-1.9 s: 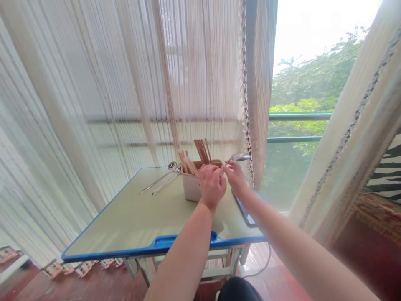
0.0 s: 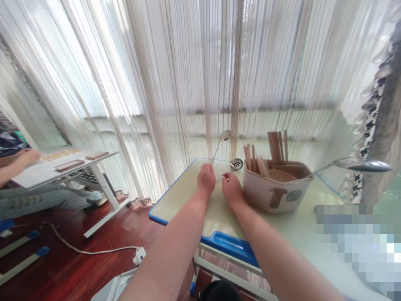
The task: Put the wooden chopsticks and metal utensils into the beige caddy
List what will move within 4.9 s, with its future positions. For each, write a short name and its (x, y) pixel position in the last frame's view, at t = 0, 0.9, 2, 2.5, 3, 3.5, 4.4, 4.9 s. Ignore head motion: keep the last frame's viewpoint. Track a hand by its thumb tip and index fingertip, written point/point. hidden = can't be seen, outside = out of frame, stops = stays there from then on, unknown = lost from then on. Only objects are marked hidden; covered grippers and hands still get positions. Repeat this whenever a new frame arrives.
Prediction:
metal slotted ladle: (218, 149) (223, 167) (230, 170) (230, 169) (230, 167) (228, 170) (226, 162) (258, 161)
left hand: (210, 166)/(212, 167) (213, 179)/(213, 181) (225, 190)/(225, 188) (220, 186)/(221, 182) (219, 184)/(220, 181) (213, 186)/(215, 183) (210, 180)/(214, 181) (224, 184)/(219, 187)
right hand: (224, 178)/(221, 176) (231, 172)/(227, 175) (228, 174)/(226, 170) (226, 173)/(226, 167) (225, 172)/(225, 168) (228, 169)/(229, 168) (217, 167)/(216, 164) (275, 151)/(266, 153)

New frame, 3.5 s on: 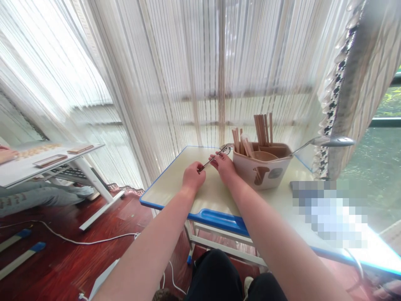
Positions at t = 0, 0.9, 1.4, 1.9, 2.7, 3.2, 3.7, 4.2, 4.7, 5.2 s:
metal slotted ladle: (216, 156) (213, 149) (241, 145) (364, 114) (317, 141) (310, 142) stops
metal slotted ladle: (224, 153) (224, 153) (224, 153) (224, 153) (224, 153) (224, 153) (224, 153) (224, 153) (224, 153) (209, 159)
left hand: (202, 172)/(204, 168) (198, 167)/(202, 167) (211, 169)/(207, 172) (242, 175)/(237, 175) (269, 185)/(263, 190) (267, 184)/(261, 190) (267, 184)/(261, 190) (266, 186)/(262, 190) (204, 164)/(201, 161) (203, 168)/(202, 170)
right hand: (215, 156)/(216, 154) (203, 153)/(203, 151) (252, 134)/(246, 136) (375, 95)/(364, 96) (318, 133)/(316, 138) (315, 137)/(348, 128) (317, 141)/(338, 131) (323, 165)/(329, 158) (236, 185)/(235, 182) (221, 172)/(220, 165)

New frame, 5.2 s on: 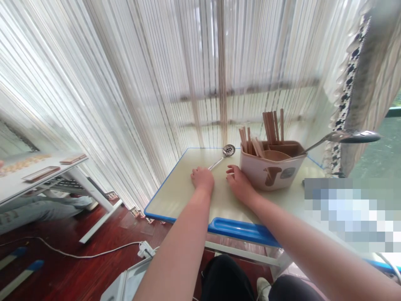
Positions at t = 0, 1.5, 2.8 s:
metal slotted ladle: (217, 162) (213, 145) (267, 161)
left hand: (208, 171)/(207, 173) (199, 162)/(203, 164) (224, 175)/(222, 175)

